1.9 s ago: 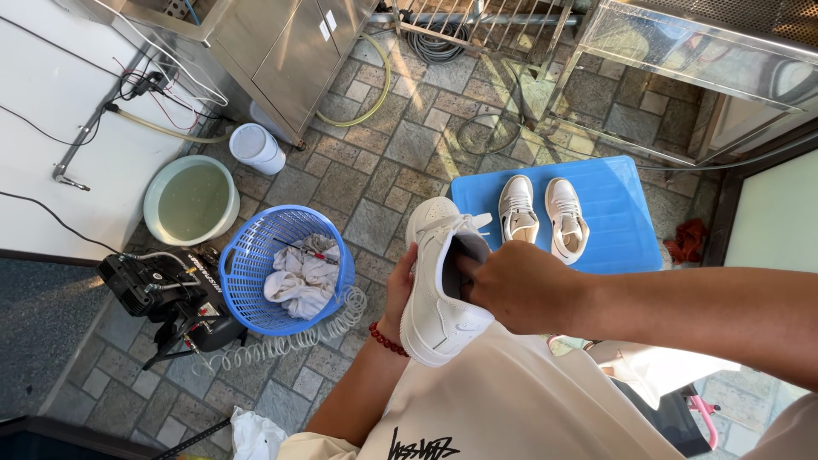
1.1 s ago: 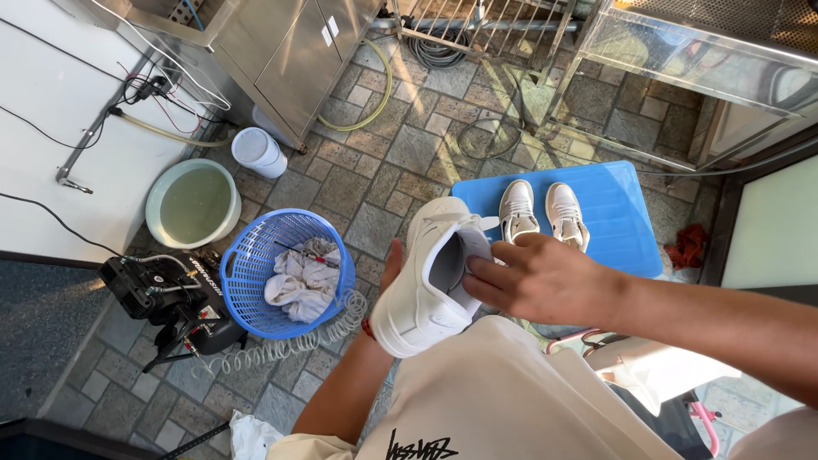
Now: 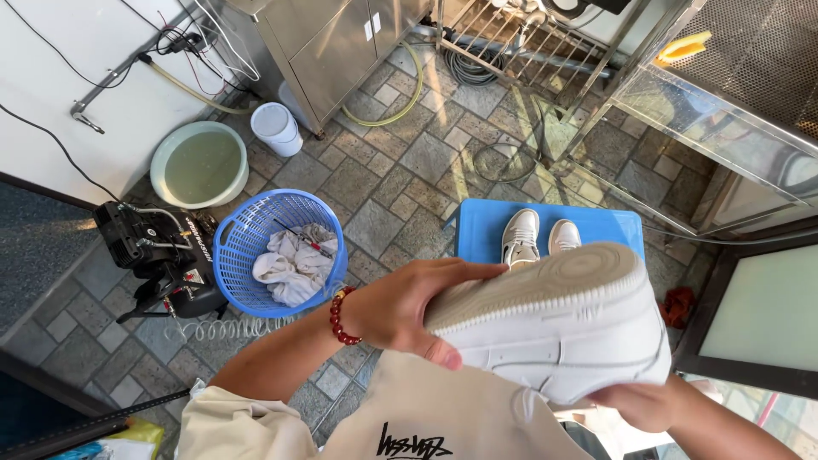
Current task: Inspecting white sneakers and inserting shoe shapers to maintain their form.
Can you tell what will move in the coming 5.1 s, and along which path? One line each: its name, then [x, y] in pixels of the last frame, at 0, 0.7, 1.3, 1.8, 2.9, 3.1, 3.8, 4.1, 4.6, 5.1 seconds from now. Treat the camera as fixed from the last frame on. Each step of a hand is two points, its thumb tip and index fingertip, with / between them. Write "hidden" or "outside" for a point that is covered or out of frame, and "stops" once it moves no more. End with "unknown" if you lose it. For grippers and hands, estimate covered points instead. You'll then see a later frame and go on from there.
white low-top sneaker: [556, 326] [546, 328] [546, 345] [551, 340] [570, 356] [571, 361] [592, 402] [566, 369] [555, 374] [536, 365]
left hand: [454, 373]/[502, 273] [459, 360]/[508, 274] [474, 372]/[513, 289] [503, 368]/[526, 293] [498, 394]/[538, 315] [496, 413]/[542, 330] outside/[568, 395] [509, 404]/[544, 367] [489, 392]/[502, 363] [477, 376]/[493, 350]
right hand: [589, 398]/[558, 383] [596, 391]/[575, 383] [540, 390]/[522, 340] [538, 398]/[525, 361] [554, 348]/[544, 319] [555, 349]/[545, 319] [557, 370]/[545, 335] [550, 369]/[537, 333] [546, 375]/[527, 337] [532, 358]/[515, 329]

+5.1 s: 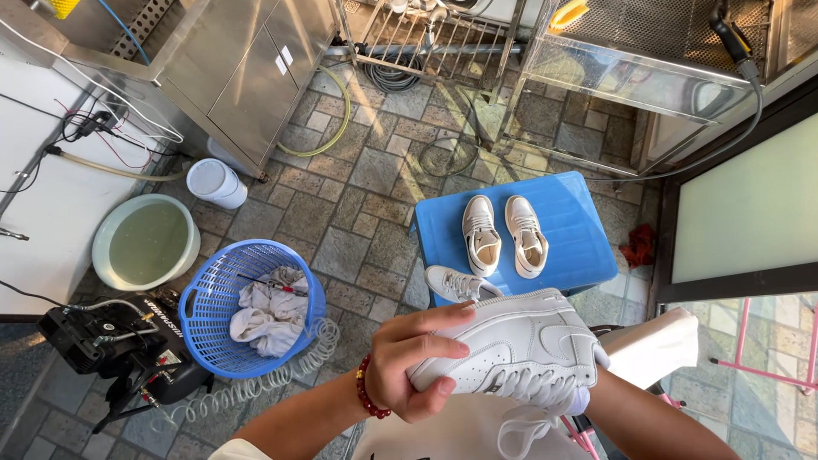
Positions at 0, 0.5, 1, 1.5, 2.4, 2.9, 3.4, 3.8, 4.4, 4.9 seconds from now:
white low-top sneaker: [511, 349] [500, 339] [494, 347] [500, 346] [486, 329] [485, 332] [485, 330] [479, 324] [481, 333] [473, 332]
left hand: [448, 380]/[457, 350] [434, 361]/[441, 336] [428, 358]/[438, 330] [431, 355]/[434, 329] [423, 303]/[426, 289] [435, 308]/[437, 295] [437, 296]/[439, 283] [429, 284]/[434, 274] [430, 293]/[437, 279] [425, 282]/[433, 272]
right hand: [511, 342]/[490, 318] [505, 332]/[481, 319] [527, 313]/[502, 314] [505, 311]/[475, 321] [504, 384]/[493, 344] [503, 387]/[494, 340] [495, 377]/[488, 341] [493, 382]/[476, 354] [504, 405]/[490, 366] [502, 401]/[486, 360]

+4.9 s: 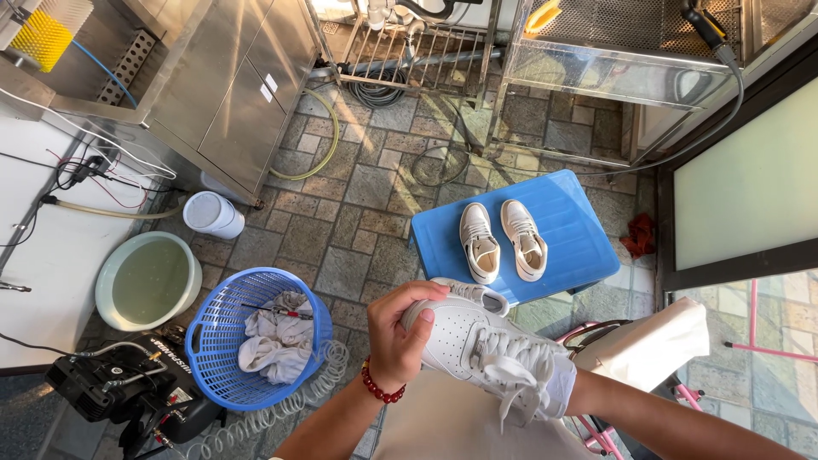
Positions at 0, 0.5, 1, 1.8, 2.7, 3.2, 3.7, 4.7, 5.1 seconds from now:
white low-top sneaker: [486, 348] [491, 342] [481, 342] [478, 325] [461, 307] [453, 316] [454, 309] [443, 313] [451, 314]
left hand: [432, 307]/[439, 294] [431, 315]/[439, 305] [419, 307]/[432, 297] [421, 334]/[422, 252] [407, 232]/[403, 209] [390, 229]/[395, 216] [396, 235]/[400, 207] [381, 236]/[394, 212] [391, 239]/[399, 215]
right hand: [524, 414]/[503, 372] [517, 400]/[490, 375] [511, 404]/[485, 366] [521, 384]/[499, 335] [495, 339]/[471, 319] [531, 304]/[511, 290] [524, 308]/[505, 297] [525, 303]/[507, 294] [531, 299]/[514, 292]

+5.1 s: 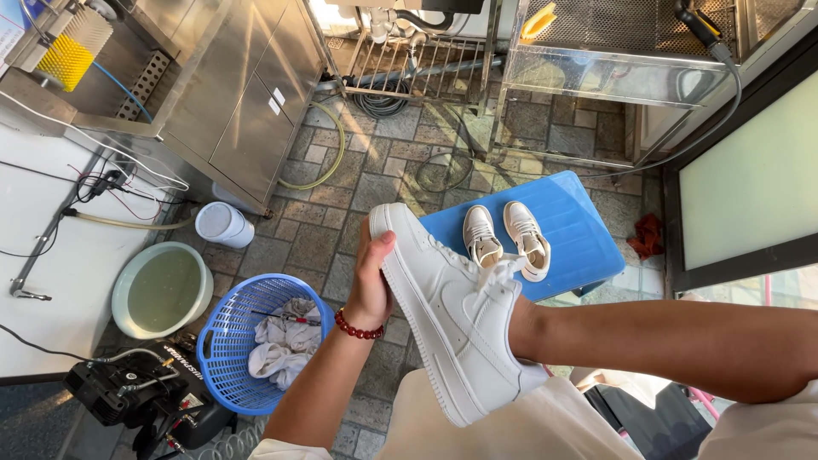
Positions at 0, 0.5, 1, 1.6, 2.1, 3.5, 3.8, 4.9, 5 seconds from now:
white low-top sneaker: [450, 314] [450, 319] [449, 321] [435, 328] [433, 323] [403, 313] [390, 305] [360, 293] [363, 294]
left hand: [386, 238]/[395, 216] [386, 234]/[402, 230] [379, 237]/[412, 231] [370, 237]/[412, 236] [376, 239]/[418, 246] [325, 259]/[356, 214] [300, 272]/[323, 208] [289, 283]/[292, 211] [290, 286]/[294, 214]
right hand: [530, 299]/[514, 293] [534, 297]/[519, 292] [492, 329]/[474, 322] [483, 348]/[454, 338] [485, 337]/[478, 320] [494, 369]/[480, 358] [441, 324]/[446, 302] [447, 324]/[435, 310] [449, 328]/[438, 318]

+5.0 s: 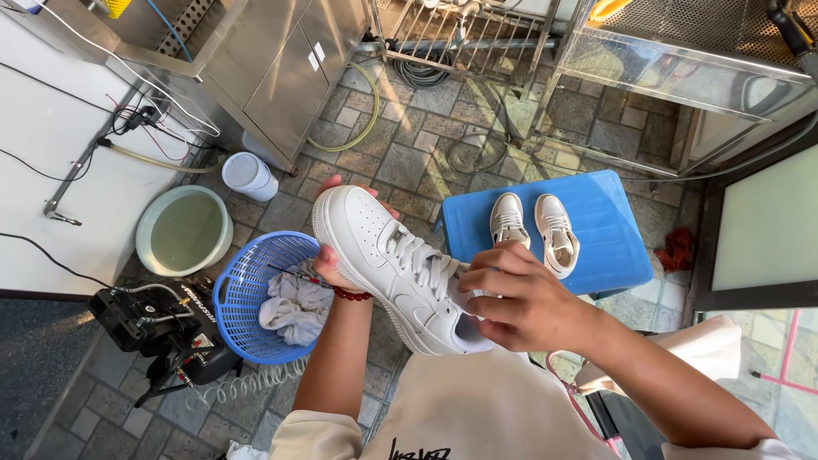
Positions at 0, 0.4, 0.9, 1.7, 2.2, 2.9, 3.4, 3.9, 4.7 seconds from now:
white low-top sneaker: [399, 271] [409, 278] [394, 289] [461, 289] [456, 289] [455, 286] [454, 313] [466, 338] [415, 264]
left hand: [327, 251]/[337, 177] [337, 273]/[328, 198] [323, 334]/[275, 248] [437, 348]/[425, 314] [430, 339]/[409, 305] [411, 328]/[373, 278] [406, 343]/[386, 281] [395, 303]/[410, 238] [339, 224]/[359, 177]
right hand: [482, 320]/[474, 309] [484, 292]/[498, 291] [505, 317]/[478, 299] [517, 269]/[517, 221] [534, 279]/[534, 248] [501, 373]/[489, 330] [511, 442]/[496, 353] [465, 315]/[443, 276] [469, 338]/[478, 263]

